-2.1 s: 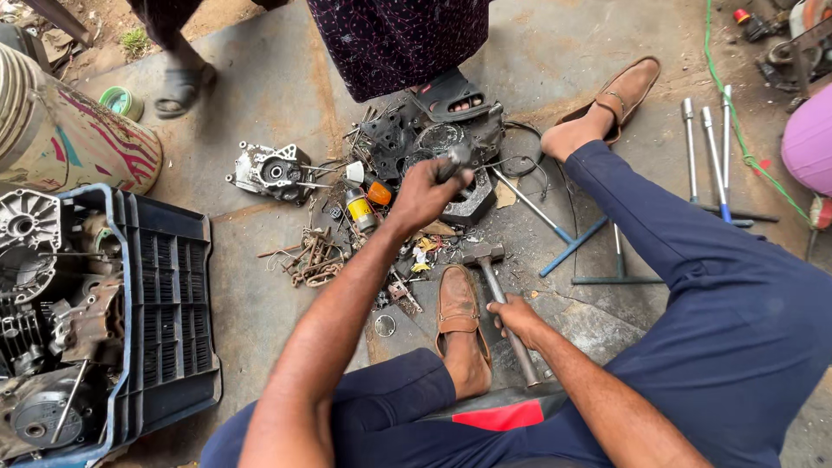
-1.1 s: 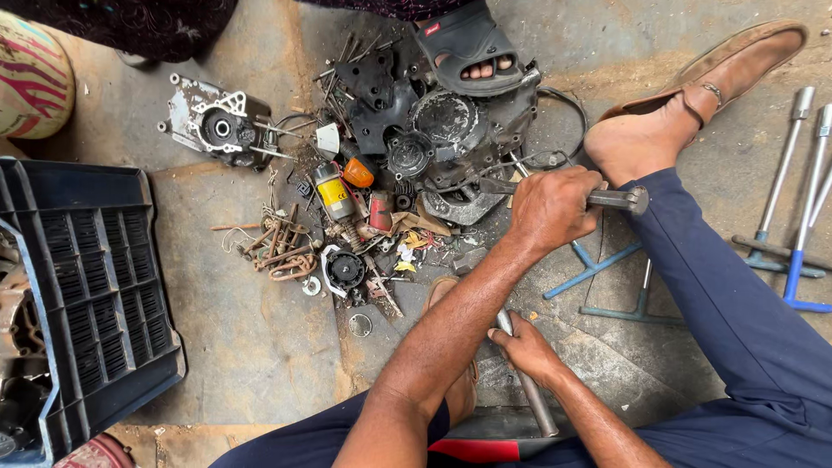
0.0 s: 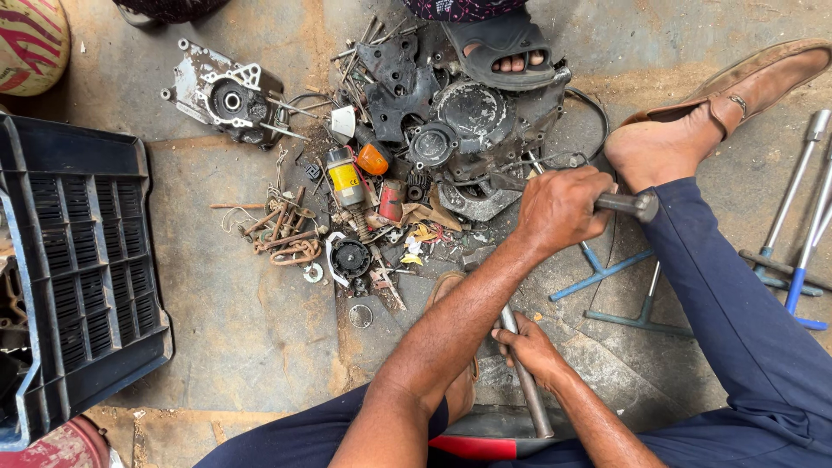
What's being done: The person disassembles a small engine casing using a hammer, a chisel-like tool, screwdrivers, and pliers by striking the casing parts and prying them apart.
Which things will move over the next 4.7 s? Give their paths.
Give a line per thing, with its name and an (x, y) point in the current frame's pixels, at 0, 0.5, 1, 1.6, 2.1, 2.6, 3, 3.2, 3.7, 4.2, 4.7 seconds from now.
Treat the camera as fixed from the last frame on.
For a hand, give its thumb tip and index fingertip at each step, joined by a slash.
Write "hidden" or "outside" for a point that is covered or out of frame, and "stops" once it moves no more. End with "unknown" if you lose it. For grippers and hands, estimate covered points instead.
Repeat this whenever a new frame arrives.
steel sledge hammer: (512, 330) (513, 328) (510, 328) (511, 329) (504, 331) (505, 330) (504, 330) (505, 329) (733, 394) (690, 286) (690, 296)
left hand: (607, 203)/(604, 194) (616, 214)/(614, 202) (611, 220)/(609, 208) (613, 218)/(609, 209) (636, 210)/(612, 207) (635, 204)/(615, 198) (636, 205)/(616, 201) (635, 203)/(613, 200) (624, 212)/(603, 210) (597, 191)/(593, 195) (596, 196)/(589, 200)
right hand: (494, 331)/(495, 329) (495, 331)/(492, 328) (494, 330)/(490, 329) (495, 329)/(491, 326) (495, 323)/(488, 320) (492, 321)/(487, 317) (492, 318)/(487, 317) (491, 321)/(488, 320) (676, 409)/(686, 389) (701, 289)/(668, 283) (699, 302)/(664, 295)

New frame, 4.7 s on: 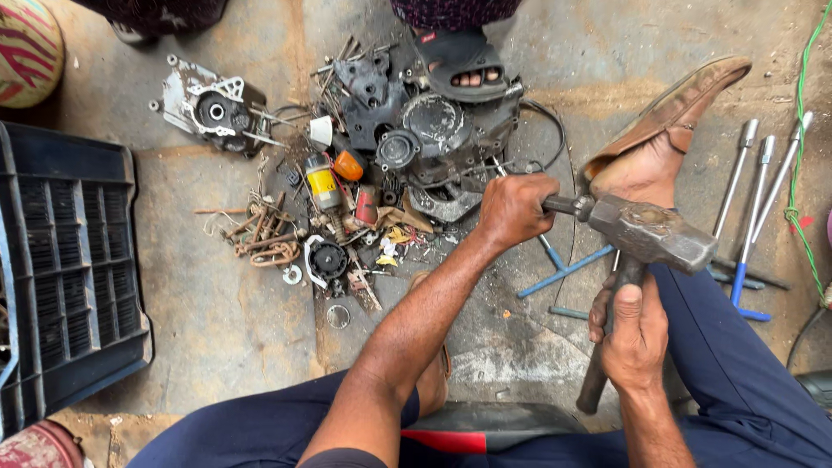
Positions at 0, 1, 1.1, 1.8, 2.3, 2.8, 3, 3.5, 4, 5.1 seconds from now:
steel sledge hammer: (627, 283) (632, 324) (625, 324) (601, 328) (590, 330) (593, 335) (586, 335) (579, 341) (571, 342) (560, 342)
steel chisel: (529, 199) (531, 235) (537, 235) (519, 212) (531, 231) (539, 328) (529, 320) (526, 242) (502, 239) (496, 238)
left hand: (550, 198)/(543, 202) (545, 243)/(548, 234) (548, 245)/(550, 236) (540, 218)/(537, 212) (554, 238)/(554, 231) (556, 332)/(553, 327) (540, 323)/(537, 320) (545, 254)/(542, 248) (518, 249)/(522, 235) (508, 251)/(510, 238)
right hand: (631, 286)/(607, 284) (643, 316)/(615, 322) (637, 320)/(607, 328) (618, 315)/(589, 324) (609, 307)/(577, 318) (620, 311)/(583, 321) (613, 309)/(576, 322) (600, 314)/(567, 327) (594, 311)/(562, 326) (577, 309)/(549, 328)

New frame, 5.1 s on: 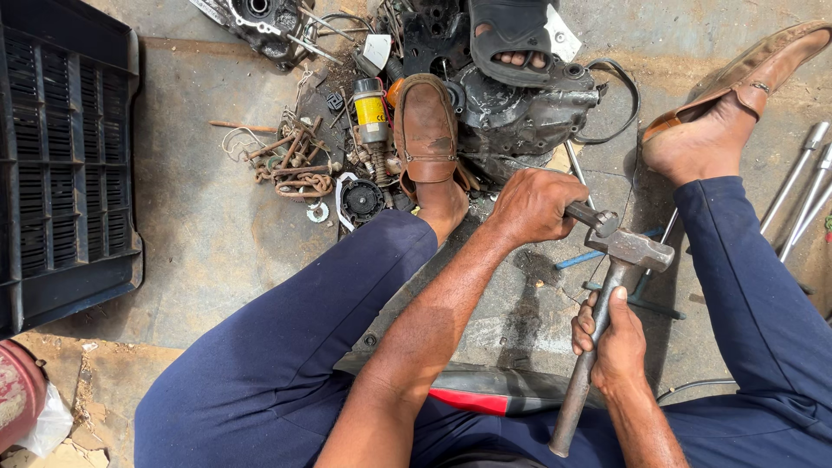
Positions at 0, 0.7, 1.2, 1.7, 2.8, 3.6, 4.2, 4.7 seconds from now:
steel sledge hammer: (601, 319) (624, 292) (631, 305) (615, 288) outside (623, 309) (602, 292) (606, 294)
steel chisel: (556, 203) (550, 197) (552, 196) (550, 193) (544, 194) (536, 207) (532, 201) (524, 193)
left hand: (566, 219)/(574, 205) (599, 193)/(560, 203) (599, 190)/(569, 198) (599, 182)/(570, 190) (582, 212)/(558, 195) (582, 226)/(548, 203) (577, 222)/(547, 198) (569, 211)/(541, 190)
right hand: (626, 288)/(589, 303) (619, 294)/(608, 296) (627, 310)/(615, 289) (606, 294)/(601, 294) (707, 351)/(710, 328) (630, 314)/(605, 309) (602, 299)/(599, 287) (604, 274)/(608, 265)

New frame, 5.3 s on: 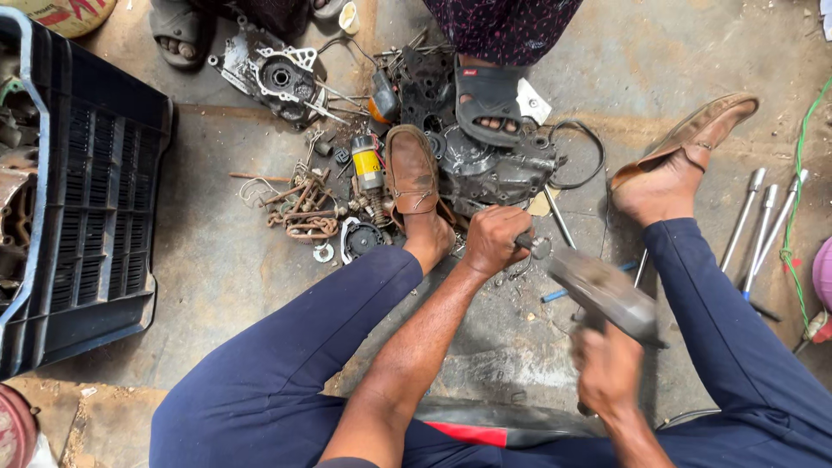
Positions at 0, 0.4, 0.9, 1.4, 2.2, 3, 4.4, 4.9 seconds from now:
steel sledge hammer: (597, 325) (580, 320) (724, 403) (627, 353) (703, 394) (669, 354) (609, 353) (622, 414)
steel chisel: (504, 231) (501, 228) (498, 229) (498, 227) (496, 230) (487, 219) (523, 240) (360, 245)
left hand: (538, 234)/(520, 232) (530, 233)/(517, 228) (529, 236)/(516, 230) (528, 232)/(517, 229) (534, 240)/(516, 233) (537, 237)/(514, 220) (571, 236)/(548, 234) (404, 216)/(408, 191)
right hand: (599, 331)/(593, 323) (575, 322)/(585, 315) (711, 177)/(667, 158) (611, 353)/(612, 338) (724, 402)/(672, 369) (651, 330)/(650, 303) (596, 314)/(579, 320) (547, 297)/(554, 307)

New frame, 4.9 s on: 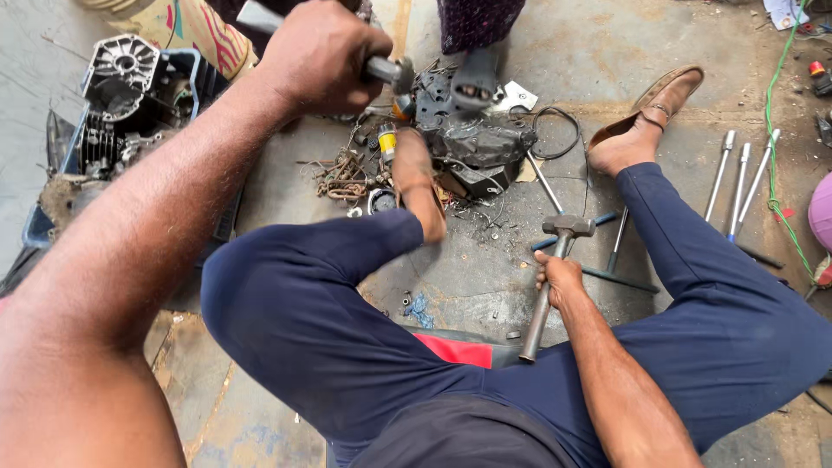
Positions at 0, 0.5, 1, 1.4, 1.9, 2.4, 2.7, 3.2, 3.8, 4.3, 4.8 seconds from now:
steel chisel: (325, 47) (379, 193) (404, 260) stops
T-wrench with light blue handle: (554, 200) (554, 200) (554, 200) (554, 200) (553, 203) (560, 213) (580, 222) (606, 220) (510, 235) (494, 231) (490, 243)
left hand: (369, 87)/(368, 66) (433, 262)/(428, 250) (416, 179)/(417, 149) (427, 165)/(422, 138) (440, 165)/(428, 137) (446, 167)/(433, 145) (455, 179)/(452, 155) (469, 188)/(480, 180) (473, 197)/(477, 201) (482, 200)/(485, 200) (483, 202)/(484, 202)
right hand: (532, 244)/(540, 253) (535, 262)/(546, 274) (530, 230)/(553, 242) (511, 145)/(526, 137) (565, 221)/(562, 211) (582, 256)/(573, 231) (594, 272)/(586, 251) (618, 269)/(625, 267) (527, 278)/(529, 272) (497, 281)/(502, 271) (484, 293)/(481, 287)

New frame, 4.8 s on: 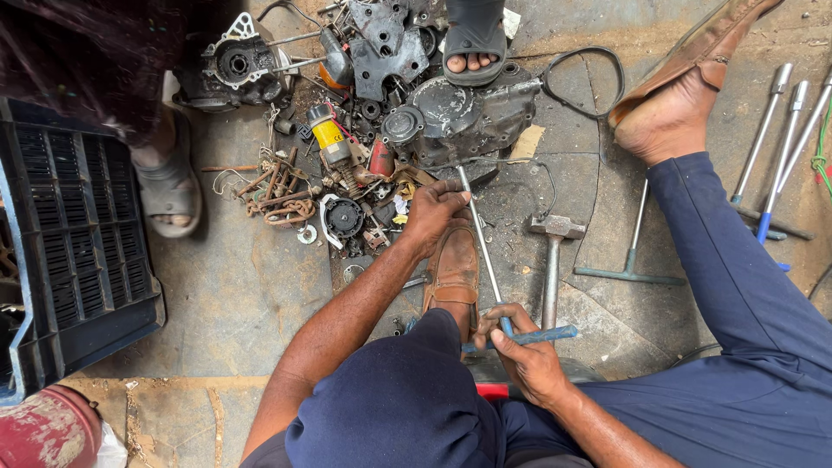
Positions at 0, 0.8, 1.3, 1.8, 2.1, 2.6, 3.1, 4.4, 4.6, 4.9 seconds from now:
T-wrench with light blue handle: (489, 266) (488, 263) (623, 224) (610, 221) stops
left hand: (468, 194)/(467, 184) (467, 191)/(461, 171) (457, 162)/(459, 169) (445, 153)/(458, 157) (452, 153)/(454, 161) (446, 171)/(449, 176) (421, 150)/(395, 96) stops
right hand: (491, 333)/(485, 320) (487, 329)/(486, 316) (614, 298)/(626, 253) (612, 290)/(623, 242) (597, 282)/(617, 243) (489, 218)/(493, 210) (447, 165)/(451, 178) (453, 165)/(455, 175) stops

